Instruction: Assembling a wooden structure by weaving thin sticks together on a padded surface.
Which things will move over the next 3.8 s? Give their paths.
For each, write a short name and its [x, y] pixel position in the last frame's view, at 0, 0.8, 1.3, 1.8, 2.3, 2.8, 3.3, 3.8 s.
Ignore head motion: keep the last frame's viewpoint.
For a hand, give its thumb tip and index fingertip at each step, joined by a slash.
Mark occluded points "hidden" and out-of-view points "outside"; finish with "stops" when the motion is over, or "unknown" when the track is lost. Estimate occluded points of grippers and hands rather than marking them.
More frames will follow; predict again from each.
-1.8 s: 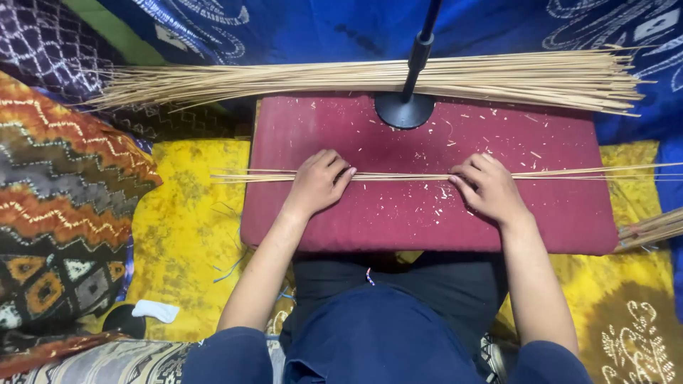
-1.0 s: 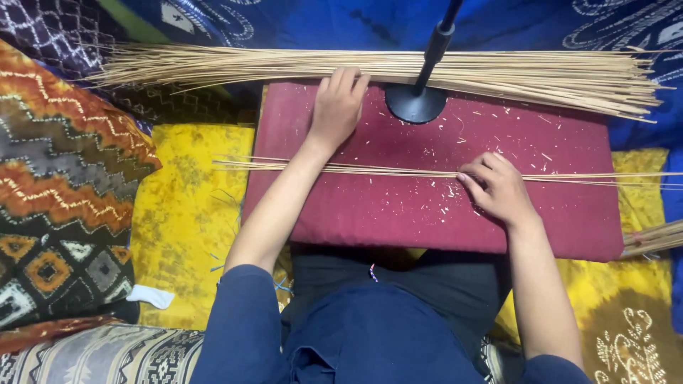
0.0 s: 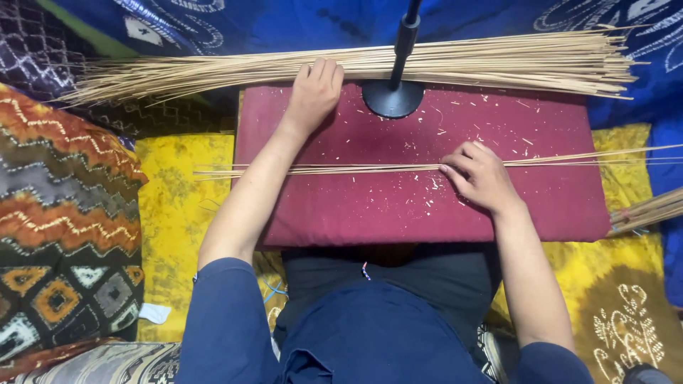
single thin wooden stick: hidden hidden hidden [377, 51] [418, 53] [416, 45] [441, 58] [474, 94]
left hand: [331, 77]/[332, 67] [328, 69]/[329, 61] [340, 62]/[349, 51] [365, 62]/[376, 54] [369, 68]/[374, 52] [380, 98]/[386, 87] [448, 159]/[456, 150] [500, 186]/[492, 167]
right hand: [446, 167]/[446, 162] [445, 168]/[444, 163] [456, 146]/[470, 113] [440, 83]/[440, 57] [456, 67]/[455, 59] [488, 89]/[490, 87] [498, 121]/[491, 123] [495, 133]/[488, 134]

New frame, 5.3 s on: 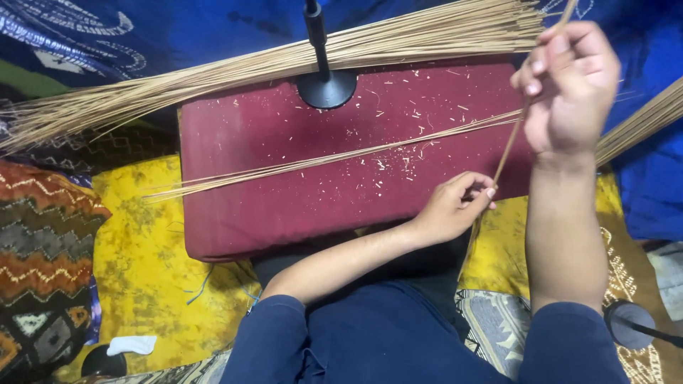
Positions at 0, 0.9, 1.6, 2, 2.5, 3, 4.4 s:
single thin wooden stick: [531, 94] [432, 79] [371, 131] [345, 125] [343, 102] [335, 127] [343, 127]
left hand: [467, 192]/[470, 189] [218, 189]/[220, 186] [195, 175]/[197, 173] [275, 147]/[277, 143] [299, 118]/[304, 113] [318, 130]/[318, 127] [317, 132]/[319, 130]
right hand: [535, 73]/[533, 71] [472, 56]/[475, 56] [497, 100]/[501, 100] [388, 108]/[391, 107] [367, 86]/[368, 85] [347, 126]/[344, 120] [348, 129]/[344, 126]

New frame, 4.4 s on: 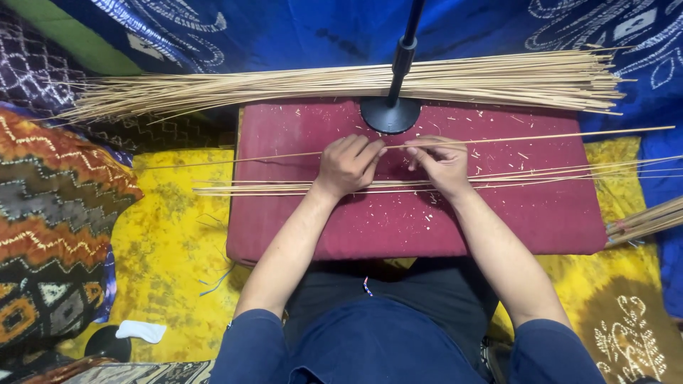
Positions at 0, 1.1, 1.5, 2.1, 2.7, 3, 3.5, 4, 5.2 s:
single thin wooden stick: [406, 146] [406, 142] [413, 138] [411, 136] [415, 136] [409, 140] [408, 144] [406, 149] [411, 139]
left hand: [380, 146]/[380, 145] [382, 142]/[385, 140] [389, 142]/[393, 135] [385, 140]/[388, 135] [386, 141]/[384, 136] [384, 143]/[383, 139] [386, 145]/[385, 143] [388, 148]/[388, 145] [381, 144]/[379, 143]
right hand: [409, 148]/[405, 145] [412, 146]/[410, 145] [408, 146]/[407, 146] [412, 146]/[409, 144] [433, 128]/[436, 125] [427, 139]/[426, 129] [416, 144]/[414, 141] [405, 150]/[403, 146] [429, 139]/[426, 137]

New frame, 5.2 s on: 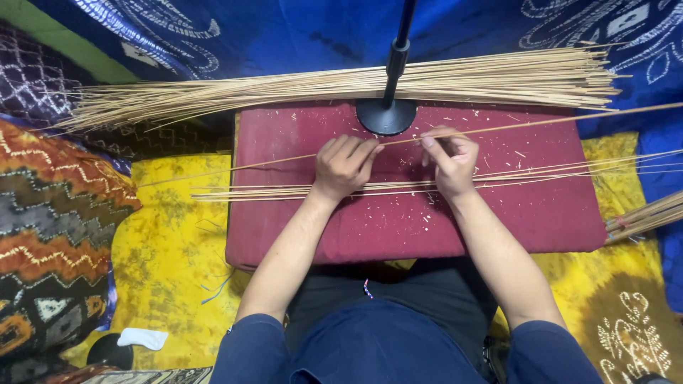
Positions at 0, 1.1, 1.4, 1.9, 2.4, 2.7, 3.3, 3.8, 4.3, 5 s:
single thin wooden stick: [408, 140] [379, 160] [376, 159] [369, 160] [367, 159] [367, 160] [365, 161] [367, 161] [366, 160] [363, 156]
left hand: [378, 145]/[376, 144] [384, 156]/[381, 159] [386, 155]/[380, 159] [389, 156]/[387, 154] [389, 155]/[386, 153] [387, 156]/[384, 154] [387, 156]/[380, 159] [388, 156]/[380, 161] [389, 154]/[380, 159] [388, 151]/[385, 154]
right hand: [425, 139]/[423, 137] [401, 157]/[397, 157] [399, 157]/[396, 158] [401, 153]/[399, 162] [401, 155]/[398, 159] [401, 155]/[398, 159] [399, 157]/[397, 163] [399, 158]/[396, 162] [399, 158]/[395, 159] [402, 155]/[400, 154]

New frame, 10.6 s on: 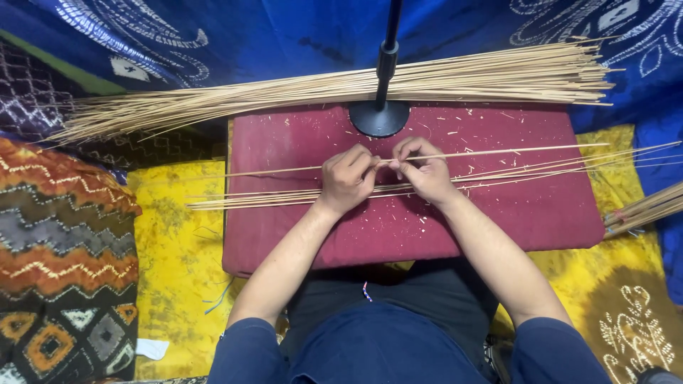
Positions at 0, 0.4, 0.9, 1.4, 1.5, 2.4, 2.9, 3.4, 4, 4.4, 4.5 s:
single thin wooden stick: [357, 163] [357, 161] [346, 160] [306, 171] [290, 176] [280, 178] stops
right hand: [391, 161]/[400, 161] [401, 151]/[404, 150] [456, 123]/[444, 129] [422, 138]/[425, 146] [407, 150]/[411, 155] [438, 129]/[441, 128] [453, 123]/[455, 122] [473, 115]/[473, 114] [466, 116]/[466, 124] [440, 124]/[439, 131] [441, 125]/[438, 131]

